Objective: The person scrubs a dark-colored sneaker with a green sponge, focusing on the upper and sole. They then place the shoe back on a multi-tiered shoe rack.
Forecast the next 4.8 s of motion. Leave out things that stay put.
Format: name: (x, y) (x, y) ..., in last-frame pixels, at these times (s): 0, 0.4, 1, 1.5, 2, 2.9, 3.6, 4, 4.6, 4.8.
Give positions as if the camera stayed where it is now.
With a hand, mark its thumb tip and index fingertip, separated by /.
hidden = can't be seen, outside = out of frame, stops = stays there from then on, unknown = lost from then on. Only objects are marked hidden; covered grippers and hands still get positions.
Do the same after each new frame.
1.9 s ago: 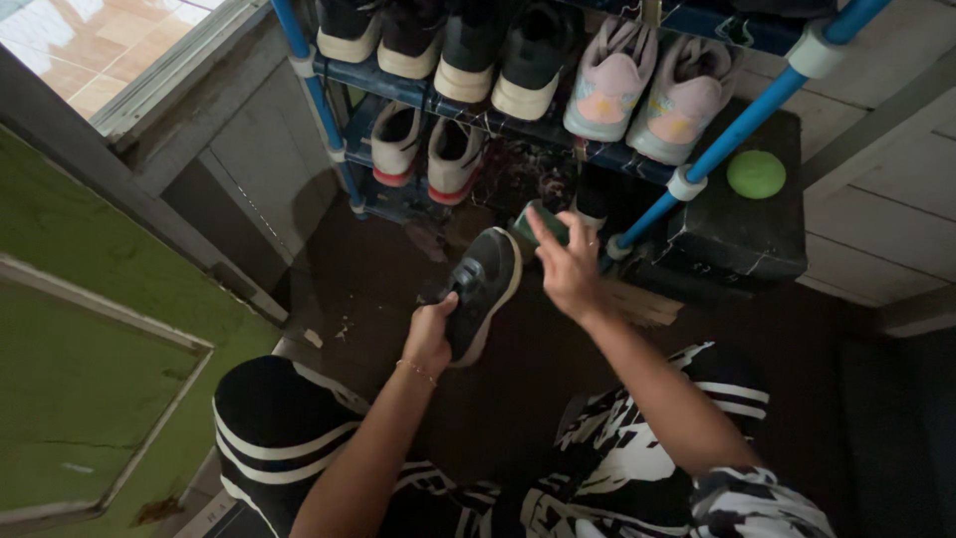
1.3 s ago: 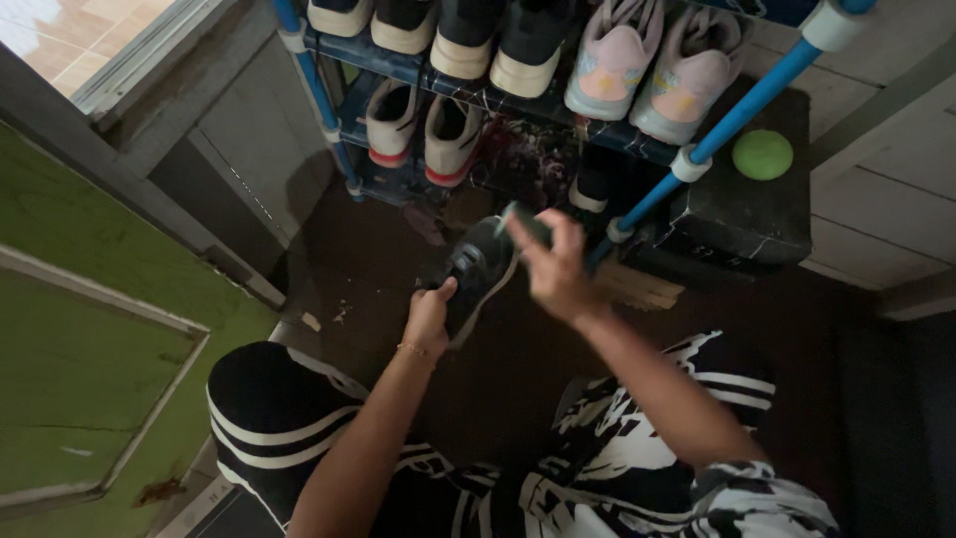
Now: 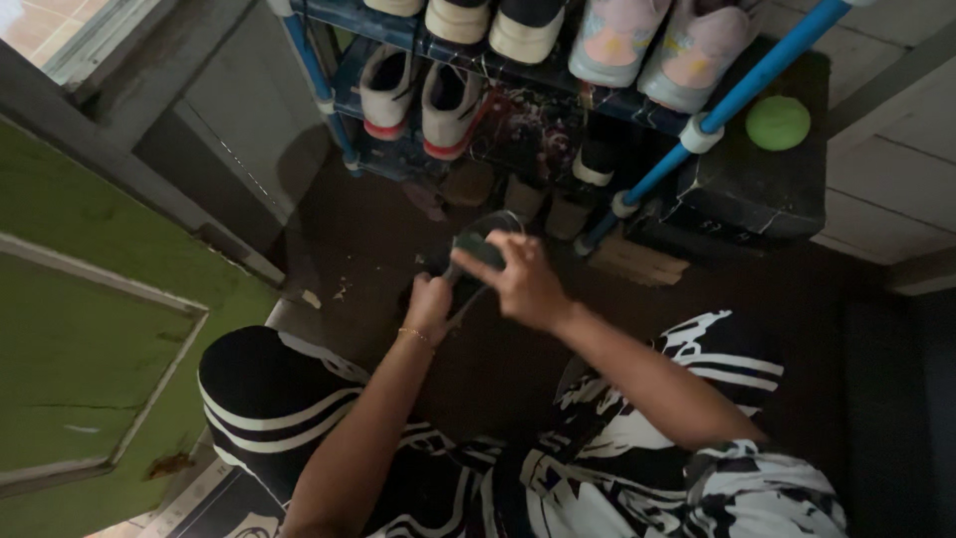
dark sneaker with cream sole: (468, 275) (455, 260) (460, 265) (464, 245) (459, 237) (451, 236) (444, 236) (436, 239) (430, 230) (437, 231)
green sponge: (478, 251) (484, 236) (477, 246) (519, 201) (539, 186) (533, 192) (557, 179) (526, 201) (545, 199) (507, 191)
left hand: (448, 275)/(447, 269) (445, 260)/(438, 266) (445, 257)/(459, 263) (454, 258)/(451, 254) (457, 257)/(447, 251) (469, 260)/(459, 264) (455, 271)/(445, 279) (452, 277)/(444, 283) (454, 266)/(442, 283) (465, 268)/(458, 276)
right hand: (499, 262)/(456, 251) (505, 253)/(476, 226) (502, 255)/(463, 240) (523, 226)/(505, 192) (537, 216)/(524, 175) (536, 209)/(515, 183) (548, 202)/(541, 160) (531, 223)/(509, 186) (548, 222)/(526, 183) (503, 228)/(497, 184)

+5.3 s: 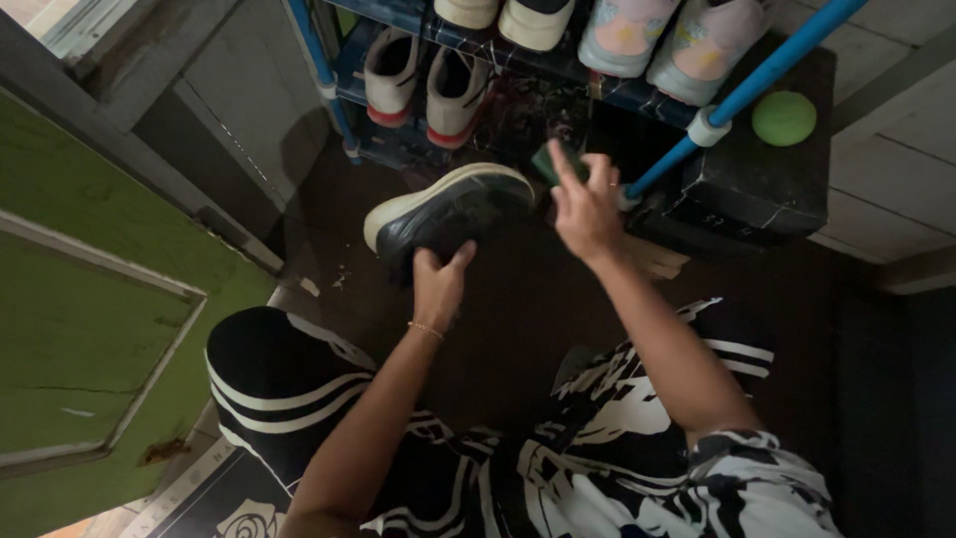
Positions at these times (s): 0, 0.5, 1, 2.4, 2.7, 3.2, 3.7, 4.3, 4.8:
green sponge: (559, 163) (574, 160) (571, 168) (475, 228) (541, 190) (536, 187) (520, 197) (532, 196) (506, 229)
left hand: (467, 246)/(451, 253) (442, 224)/(444, 251) (439, 229)/(446, 249) (460, 243)/(468, 258) (444, 238)/(447, 262) (443, 245)/(442, 280) (463, 245)/(459, 274) (454, 242)/(442, 266) (455, 244)/(445, 268)
right hand: (551, 188)/(548, 144) (565, 185)/(562, 138) (566, 188)/(555, 142) (488, 245)/(461, 215) (546, 210)/(533, 168) (547, 208)/(524, 170) (525, 218)/(494, 194) (552, 212)/(508, 185) (537, 237)/(483, 227)

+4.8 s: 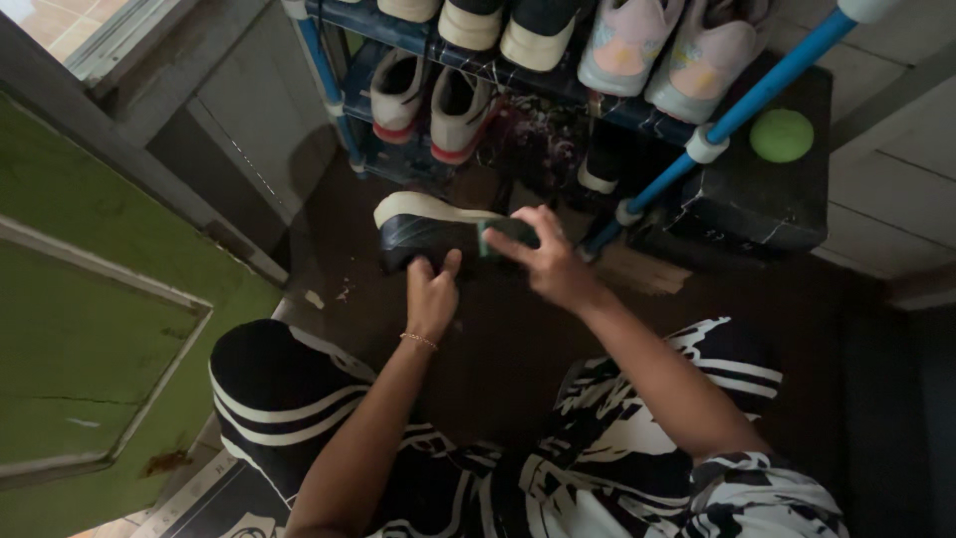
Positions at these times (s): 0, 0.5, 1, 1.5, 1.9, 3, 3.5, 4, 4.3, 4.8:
dark sneaker with cream sole: (447, 235) (435, 233) (434, 226) (435, 226) (423, 228) (441, 229) (446, 232) (450, 232) (445, 226) (447, 224)
green sponge: (506, 236) (495, 244) (481, 255) (477, 250) (534, 199) (543, 195) (524, 207) (514, 207) (530, 187) (551, 204)
left hand: (456, 251)/(446, 275) (441, 246)/(431, 267) (435, 239)/(433, 248) (438, 240)/(434, 250) (416, 237)/(413, 250) (438, 241)/(431, 261) (457, 248)/(454, 274) (467, 251)/(462, 278) (461, 245)/(459, 269) (451, 239)/(448, 261)
right hand: (537, 244)/(484, 235) (523, 248)/(471, 241) (505, 260)/(459, 263) (505, 249)/(464, 247) (544, 222)/(508, 197) (561, 211)/(524, 190) (545, 225)/(506, 201) (521, 236)/(497, 202) (532, 224)/(518, 180) (554, 227)/(527, 189)

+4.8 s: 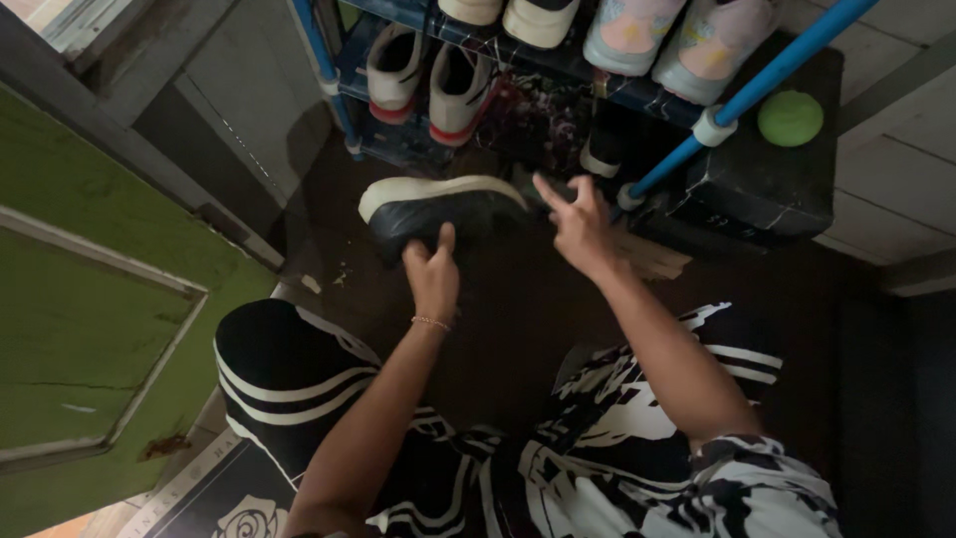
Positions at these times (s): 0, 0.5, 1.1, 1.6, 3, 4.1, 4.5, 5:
dark sneaker with cream sole: (444, 211) (448, 207) (453, 221) (490, 251) (493, 258) (470, 223) (476, 239) (470, 223)
green sponge: (550, 190) (568, 166) (559, 176) (567, 177) (494, 229) (500, 202) (478, 209) (490, 184)
left hand: (449, 226)/(445, 248) (436, 217)/(431, 245) (429, 222)/(427, 248) (406, 212)/(442, 224) (495, 268)/(488, 245) (487, 251)/(475, 248) (483, 261)/(485, 251) (483, 260)/(480, 255)
right hand: (553, 213)/(526, 174) (567, 190)/(543, 157) (561, 202)/(533, 173) (572, 196)/(535, 180) (503, 242)/(472, 233) (505, 228)/(482, 202) (495, 233)/(472, 205) (500, 223)/(481, 189)

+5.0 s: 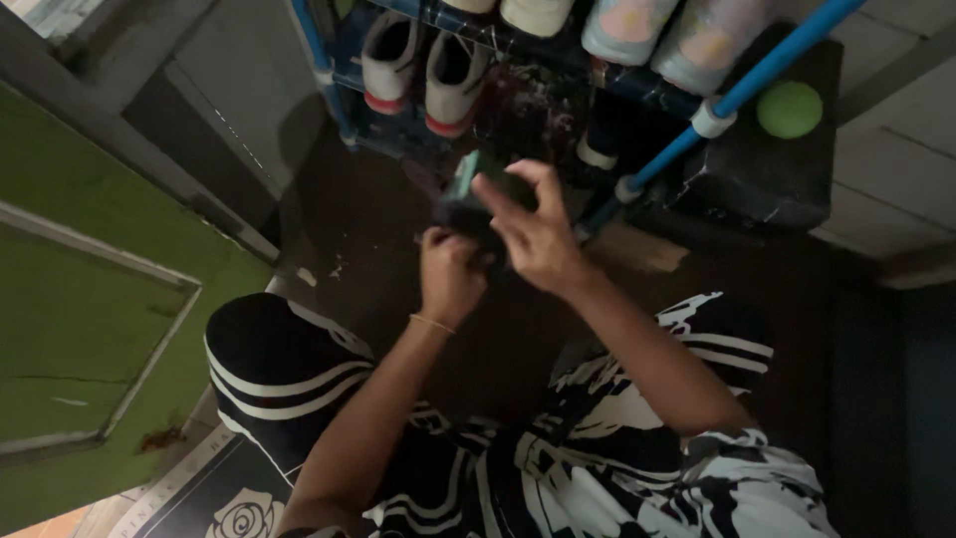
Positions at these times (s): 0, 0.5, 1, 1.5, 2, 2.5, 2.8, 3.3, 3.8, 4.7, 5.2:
dark sneaker with cream sole: (471, 221) (449, 197) (455, 205) (463, 204) (447, 196) (402, 184) (446, 196) (458, 187) (468, 228) (451, 219) (453, 215)
green sponge: (491, 182) (509, 174) (511, 179) (529, 158) (507, 134) (420, 148) (497, 109) (535, 111) (526, 207) (450, 239) (440, 250)
left hand: (484, 258)/(481, 253) (471, 233)/(447, 238) (474, 236)/(449, 242) (457, 214)/(447, 210) (457, 211)/(446, 206) (448, 192)/(457, 189) (455, 211)/(463, 217) (463, 205)/(457, 184) (462, 244)/(465, 227) (482, 256)/(483, 246) (485, 272)/(485, 268)
right hand: (501, 221)/(482, 187) (508, 221)/(494, 179) (515, 216)/(495, 181) (533, 189)/(517, 144) (520, 153)/(484, 118) (447, 174)/(402, 149) (508, 133)/(467, 107) (564, 129)/(505, 113) (551, 219)/(495, 203) (480, 248)/(434, 249) (468, 256)/(424, 256)

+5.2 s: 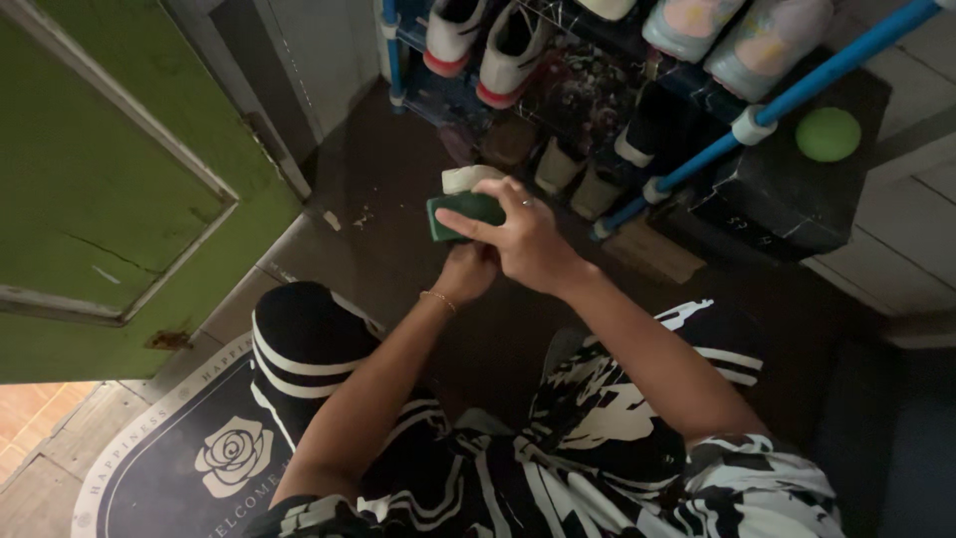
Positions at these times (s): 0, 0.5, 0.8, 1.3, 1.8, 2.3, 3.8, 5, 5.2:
dark sneaker with cream sole: (475, 185) (477, 189) (505, 231) (487, 210) (492, 192) (523, 184) hidden hidden hidden
green sponge: (463, 214) (460, 222) (538, 154) (560, 172) (557, 189) (577, 169) (664, 199) outside outside
left hand: (498, 247)/(498, 244) (497, 262)/(503, 244) (491, 256)/(497, 245) (476, 235)/(456, 212) (462, 205)/(464, 202) (483, 250)/(489, 229) (604, 118)/(594, 78) outside outside
right hand: (489, 224)/(447, 216) (471, 236)/(438, 232) (562, 173)/(516, 143) (576, 195)/(558, 143) (552, 209)/(543, 167) (573, 190)/(581, 148) (654, 223)/(673, 188) outside outside

